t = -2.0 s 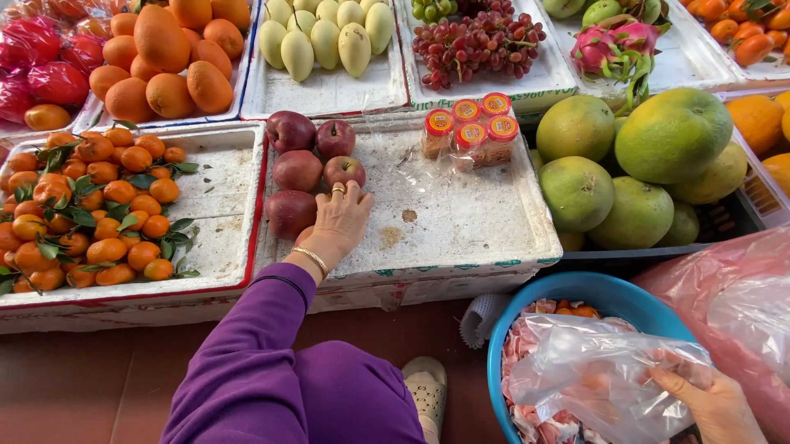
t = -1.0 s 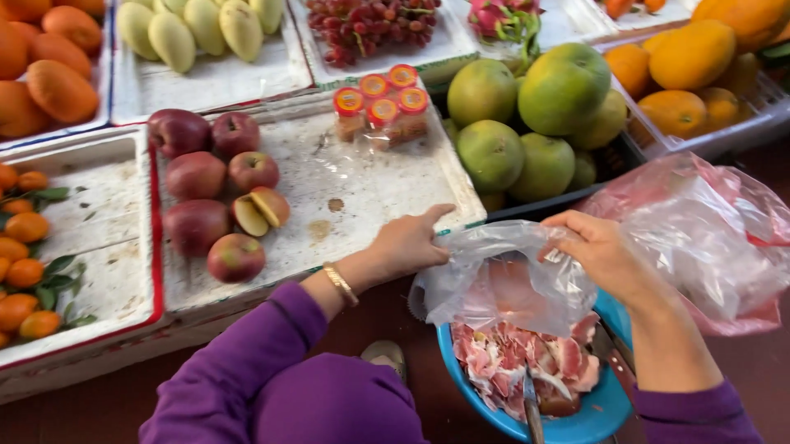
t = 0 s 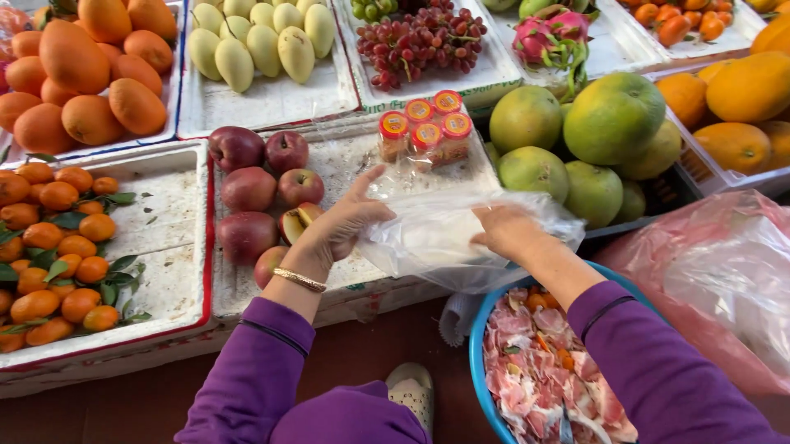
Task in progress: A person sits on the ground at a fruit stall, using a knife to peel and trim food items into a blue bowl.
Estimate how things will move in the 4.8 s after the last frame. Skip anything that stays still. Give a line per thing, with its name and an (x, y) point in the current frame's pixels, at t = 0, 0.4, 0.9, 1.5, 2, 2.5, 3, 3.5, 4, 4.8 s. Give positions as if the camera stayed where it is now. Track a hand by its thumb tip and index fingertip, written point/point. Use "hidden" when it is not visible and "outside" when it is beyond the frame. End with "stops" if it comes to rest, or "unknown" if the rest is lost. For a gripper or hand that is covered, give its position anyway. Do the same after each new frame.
clear plastic bag: (463, 237) (420, 207) (423, 211) (424, 218) (420, 206) (437, 207) (435, 217) stops
small wooden-handled knife: (565, 428) (565, 428) (565, 428) (565, 428) (565, 428) (565, 428) outside outside outside outside
pink pomelo segment: hidden hidden hidden hidden hidden hidden hidden (623, 369) (638, 363) (605, 345)
left hand: (386, 217)/(374, 171) (428, 221)/(419, 221) (391, 260)/(377, 227) (382, 229)/(389, 228) (420, 216)/(427, 210) (440, 226)/(444, 214) (585, 306)/(590, 300) (632, 408)/(627, 405) (644, 356)/(638, 345) (596, 317)/(605, 333)
right hand: (471, 238)/(480, 211) (442, 248)/(440, 212) (420, 216)/(428, 214) (423, 229)/(427, 231) (449, 227)/(437, 189) (637, 279)/(625, 272) outside outside outside/(710, 412) (688, 398)/(666, 368)

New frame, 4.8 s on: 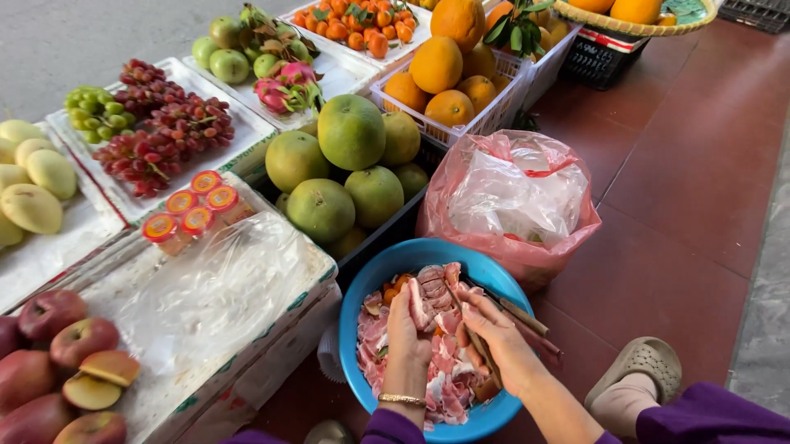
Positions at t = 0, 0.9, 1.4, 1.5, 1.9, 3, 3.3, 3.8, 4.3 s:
small wooden-handled knife: (483, 347) (452, 328) (450, 317) (451, 322) (451, 321) (437, 293) (443, 287) (457, 295) (490, 331)
pink pomelo segment: (418, 303) (424, 294) (431, 291) (430, 291) (432, 290) (434, 289) (439, 292) (440, 293) (426, 293)
left hand: (402, 285)/(412, 294) (409, 275)/(413, 292) (419, 275)/(421, 290) (417, 272)/(421, 287) (419, 270)/(424, 284) (426, 260)/(431, 265) (436, 267)/(437, 288) (436, 269)/(439, 270) (422, 268)/(431, 269)
right hand: (471, 310)/(455, 295) (453, 337)/(447, 307) (449, 327)/(444, 293) (452, 333)/(444, 299) (453, 332)/(444, 297) (444, 306)/(438, 274) (447, 300)/(443, 271) (465, 286)/(454, 275) (488, 320)/(481, 316)

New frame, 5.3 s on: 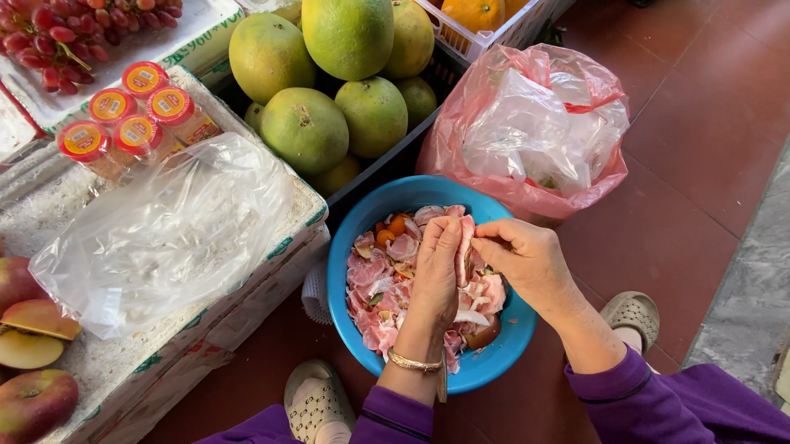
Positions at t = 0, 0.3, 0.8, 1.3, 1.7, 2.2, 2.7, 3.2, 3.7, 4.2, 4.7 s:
pink pomelo segment: (464, 249) (464, 250) (468, 253) (468, 255) (472, 255) (473, 237) (469, 242) (460, 238) (457, 233) (445, 229) (428, 229)
left hand: (452, 219)/(459, 226) (451, 219)/(457, 225) (457, 222)/(462, 231) (461, 224)/(461, 235) (459, 224)/(465, 237) (473, 238)/(479, 223) (463, 233)/(477, 227) (469, 235)/(475, 227) (449, 225)/(463, 221) (438, 226)/(441, 208) (420, 222)/(429, 221)
right hand: (480, 245)/(473, 234) (481, 244)/(472, 235) (489, 242)/(478, 237) (492, 239)/(484, 246) (494, 233)/(485, 235) (483, 240)/(479, 237) (481, 238)/(475, 243) (478, 230)/(476, 240) (476, 226)/(479, 239) (448, 247)/(439, 243) (462, 262)/(467, 259)

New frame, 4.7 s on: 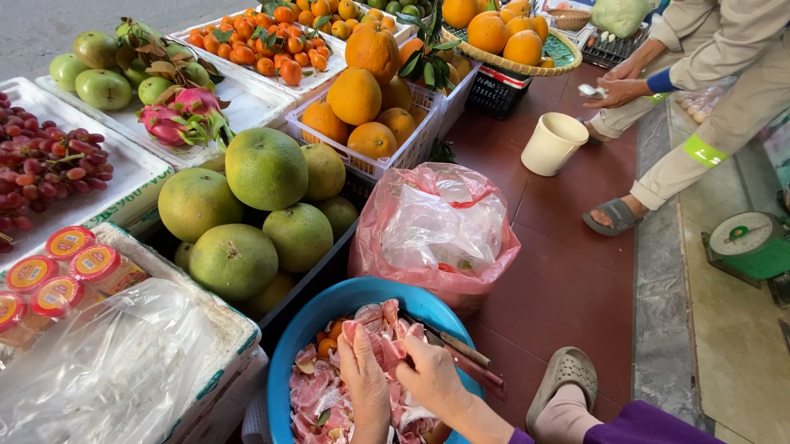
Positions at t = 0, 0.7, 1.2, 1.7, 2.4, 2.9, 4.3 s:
pink pomelo segment: (368, 339) (386, 364) (375, 346) (394, 349) (395, 348) (397, 348) (375, 344)
left hand: (359, 334)/(368, 331) (373, 340)/(386, 340) (376, 335)/(363, 327) (380, 337)/(376, 325) (383, 338)/(381, 325) (379, 337)/(390, 321) (384, 338)/(364, 325)
right hand: (405, 365)/(409, 361) (454, 331)/(451, 331) (401, 369)/(400, 340) (419, 324)/(416, 315) (417, 330)/(409, 326) (415, 328)/(409, 329) (397, 372)/(392, 367)

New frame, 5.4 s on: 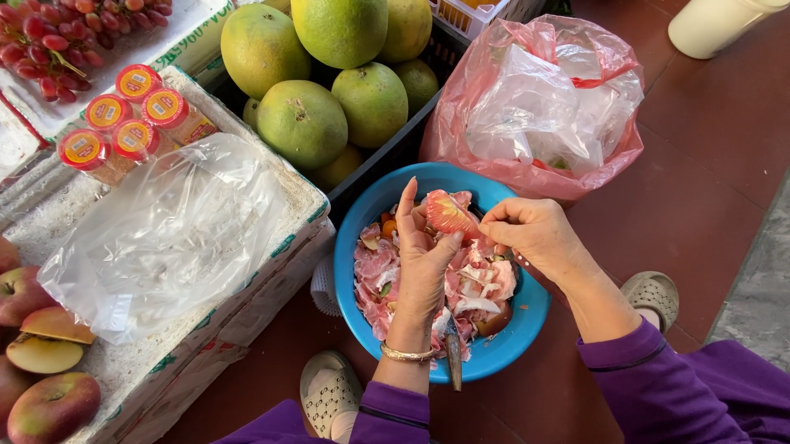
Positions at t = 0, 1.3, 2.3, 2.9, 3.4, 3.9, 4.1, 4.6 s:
pink pomelo segment: (452, 216) (452, 217) (453, 232) (430, 238) (444, 237) (413, 230) (420, 229) (445, 233)
left hand: (466, 234)/(409, 181) (477, 239)/(424, 181) (439, 216)/(458, 205) (397, 215)/(423, 211) (433, 213)/(436, 218) (387, 210)/(412, 195) (399, 216)/(412, 193) (441, 219)/(429, 199)
right hand: (491, 232)/(483, 230) (492, 237)/(481, 234) (460, 224)/(461, 225) (459, 236)/(457, 253) (465, 244)/(471, 248) (461, 303)/(463, 294) (456, 244)/(456, 233) (459, 223)/(456, 218)

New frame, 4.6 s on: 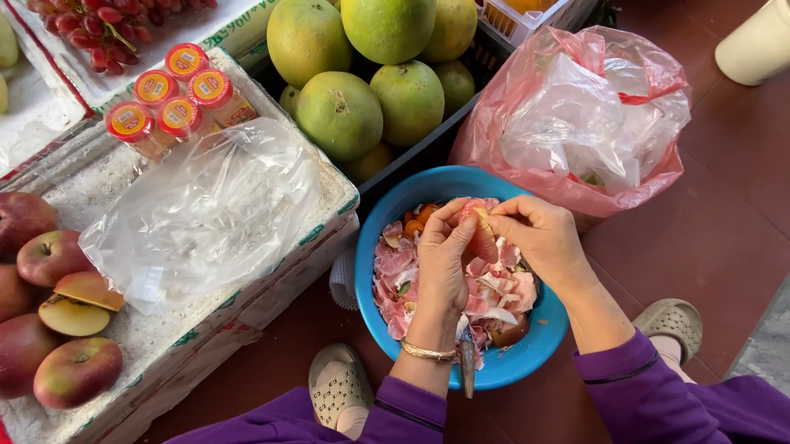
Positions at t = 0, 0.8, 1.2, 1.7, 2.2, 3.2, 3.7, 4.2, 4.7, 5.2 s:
pink pomelo segment: (478, 232) (483, 228) (485, 222) (477, 223) (474, 234) (471, 233) (471, 232) (466, 230) (474, 231) (459, 233)
left hand: (476, 218)/(464, 197) (486, 220)/(477, 202) (486, 218)/(476, 200) (469, 213)/(461, 198) (457, 214)/(464, 203) (458, 209)/(459, 199) (455, 208)/(460, 198) (451, 211)/(455, 201) (464, 213)/(465, 201) (446, 210)/(451, 201)
right hand: (493, 224)/(490, 218) (495, 228)/(497, 221) (493, 229)/(496, 225) (489, 223)/(492, 216) (487, 228)/(487, 222) (498, 232)/(491, 230) (486, 235)/(480, 233) (484, 240)/(480, 243) (480, 239)/(477, 241) (484, 248)/(479, 244)

